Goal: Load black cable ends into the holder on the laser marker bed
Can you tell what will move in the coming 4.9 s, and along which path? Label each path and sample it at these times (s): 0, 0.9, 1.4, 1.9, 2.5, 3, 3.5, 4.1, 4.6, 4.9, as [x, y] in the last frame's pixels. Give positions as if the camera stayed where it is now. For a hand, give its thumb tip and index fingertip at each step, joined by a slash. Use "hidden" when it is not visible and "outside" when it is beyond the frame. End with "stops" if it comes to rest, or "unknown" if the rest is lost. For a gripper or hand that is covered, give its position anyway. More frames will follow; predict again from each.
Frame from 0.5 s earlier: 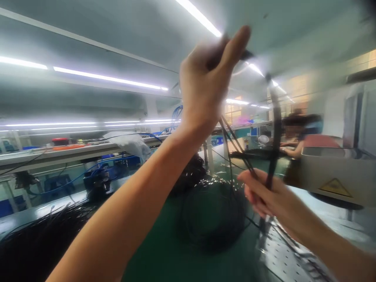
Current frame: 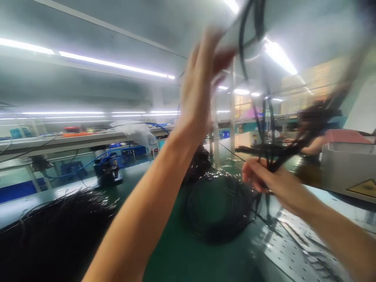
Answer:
bunch of black cables: [271, 153] [308, 212] [332, 253] [305, 258] [304, 260] [306, 266] [309, 273] [301, 246] [321, 264] [322, 266]
slotted metal cable holder: [305, 249] [305, 249] [305, 249] [305, 249] [305, 249] [327, 265] [330, 264] [323, 262] [326, 263] [328, 264]

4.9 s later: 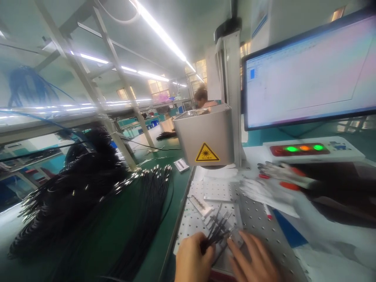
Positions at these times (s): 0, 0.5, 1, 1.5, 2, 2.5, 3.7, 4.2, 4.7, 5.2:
bunch of black cables: [211, 237] [213, 238] [213, 238] [209, 232] [206, 232] [210, 240] [206, 235] [207, 238] [211, 240] [210, 240]
slotted metal cable holder: [217, 223] [216, 223] [215, 222] [213, 222] [212, 222] [213, 223] hidden hidden [209, 222] [207, 221]
left hand: [210, 246]/[207, 257] [210, 249]/[209, 257] [211, 250]/[209, 254] [211, 238]/[203, 249] [206, 241]/[200, 246] [202, 251]/[205, 250] [201, 240]/[202, 240] [201, 241]/[202, 247] [202, 242]/[204, 247] [202, 245]/[202, 251]

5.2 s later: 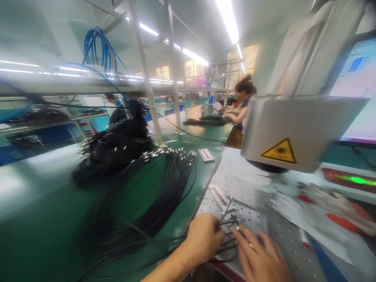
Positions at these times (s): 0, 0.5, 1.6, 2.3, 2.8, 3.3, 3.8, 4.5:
bunch of black cables: [226, 233] [225, 233] [226, 236] [225, 238] [224, 236] [221, 235] [223, 238] [222, 240]
left hand: [219, 234]/[218, 239] [220, 224]/[217, 228] [219, 226]/[220, 226] [221, 226]/[220, 229] [221, 222]/[221, 222] [215, 214]/[216, 222] [217, 226]/[217, 227] [217, 221]/[217, 226]
right hand: [242, 247]/[234, 231] [244, 246]/[232, 230] [239, 243]/[232, 229] [235, 240]/[231, 225] [233, 238]/[230, 224] [233, 240]/[229, 224] [232, 240]/[230, 224] [234, 230]/[226, 220]

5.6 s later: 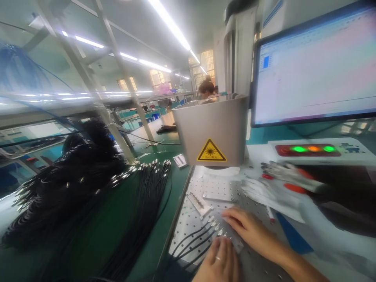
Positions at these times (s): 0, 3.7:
bunch of black cables: [197, 243] [217, 232]
slotted metal cable holder: [215, 222] [228, 207]
left hand: [231, 265]/[235, 251] [202, 265]/[209, 243]
right hand: [226, 217]/[221, 221] [230, 213]/[216, 210]

